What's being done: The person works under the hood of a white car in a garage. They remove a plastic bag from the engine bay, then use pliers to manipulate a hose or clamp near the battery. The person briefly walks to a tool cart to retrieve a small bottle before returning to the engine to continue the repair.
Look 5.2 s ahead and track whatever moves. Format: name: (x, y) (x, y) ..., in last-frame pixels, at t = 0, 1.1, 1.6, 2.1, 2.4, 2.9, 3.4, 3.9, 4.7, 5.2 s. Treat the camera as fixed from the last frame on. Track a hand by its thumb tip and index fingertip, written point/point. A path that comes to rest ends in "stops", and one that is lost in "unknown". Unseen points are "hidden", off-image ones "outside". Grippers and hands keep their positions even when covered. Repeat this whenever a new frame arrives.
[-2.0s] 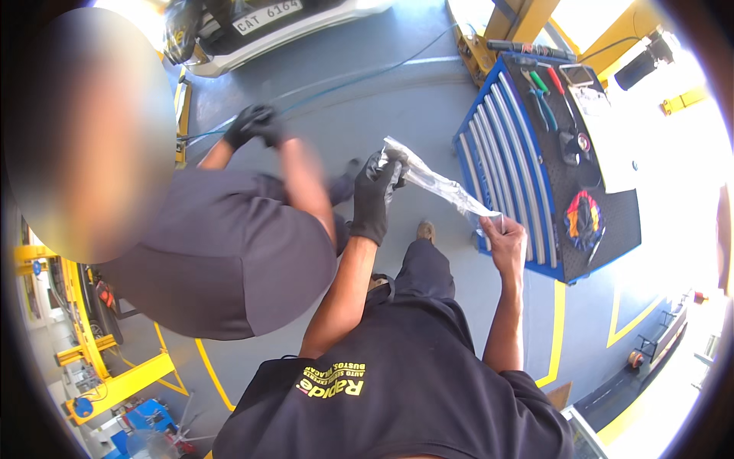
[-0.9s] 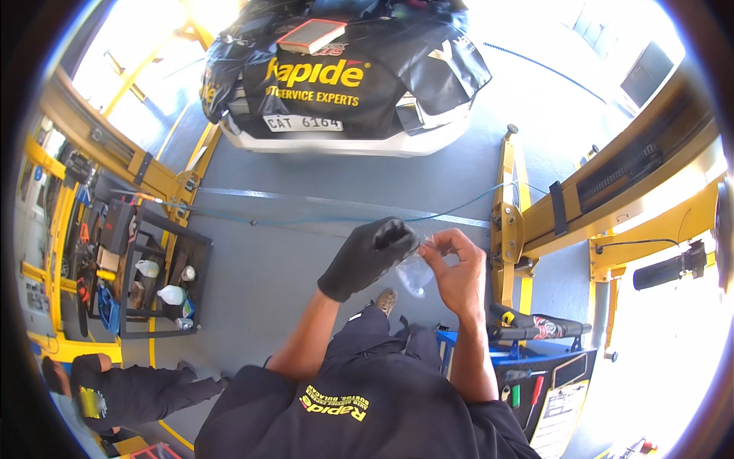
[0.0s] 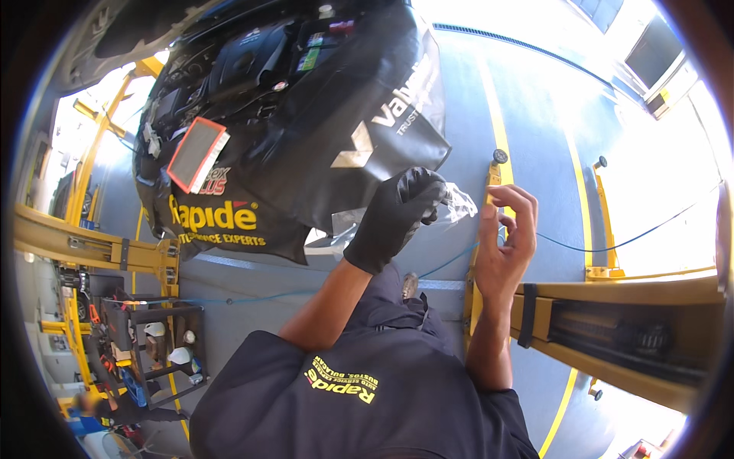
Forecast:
clear plastic bag: (450, 204) (468, 17) outside (340, 0) (338, 21) (350, 18) (363, 16) (364, 13) (361, 10) (356, 13)
left hand: (438, 188)/(442, 188) outside outside outside/(325, 4) (336, 19)/(328, 21) (350, 20)/(345, 25) (352, 21)/(349, 25) (366, 17)/(365, 19) (364, 13)/(359, 16) (362, 12)/(353, 17)
right hand: (484, 204)/(491, 188) (472, 4)/outside outside outside (347, 16)/(336, 17) (357, 13)/(349, 15) (365, 8)/(360, 11) (357, 5)/(357, 10) (346, 5)/(355, 7) (342, 4)/(351, 7)

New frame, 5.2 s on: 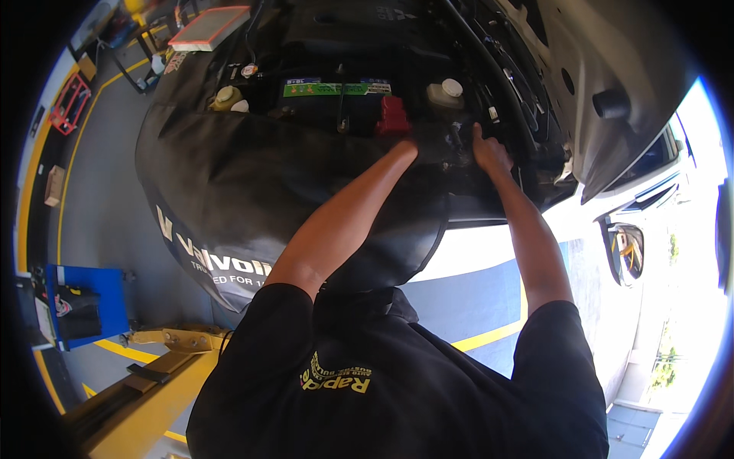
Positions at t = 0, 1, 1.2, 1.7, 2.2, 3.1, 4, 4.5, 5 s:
left hand: (457, 155)/(449, 145) (466, 161)/(450, 158) (464, 160)/(445, 160) stops

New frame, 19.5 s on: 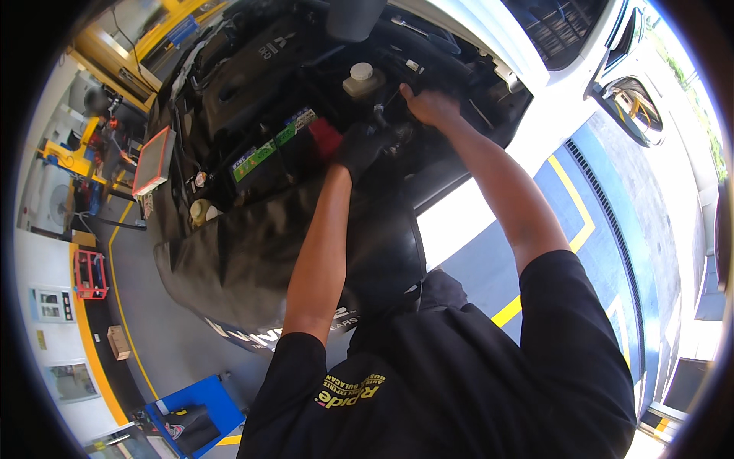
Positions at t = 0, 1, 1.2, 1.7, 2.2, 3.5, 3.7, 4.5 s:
left hand: (398, 131)/(388, 140) (396, 135)/(392, 141) (394, 134)/(390, 140) (394, 133)/(388, 136) (388, 133)/(387, 133) (396, 135)/(401, 134) (398, 134)/(402, 130) (401, 129)/(404, 125)
right hand: (402, 89)/(423, 103) (401, 95)/(421, 103) (401, 94)/(420, 101) (401, 95)/(420, 103) (404, 135)/(408, 127) (403, 95)/(424, 102) stops

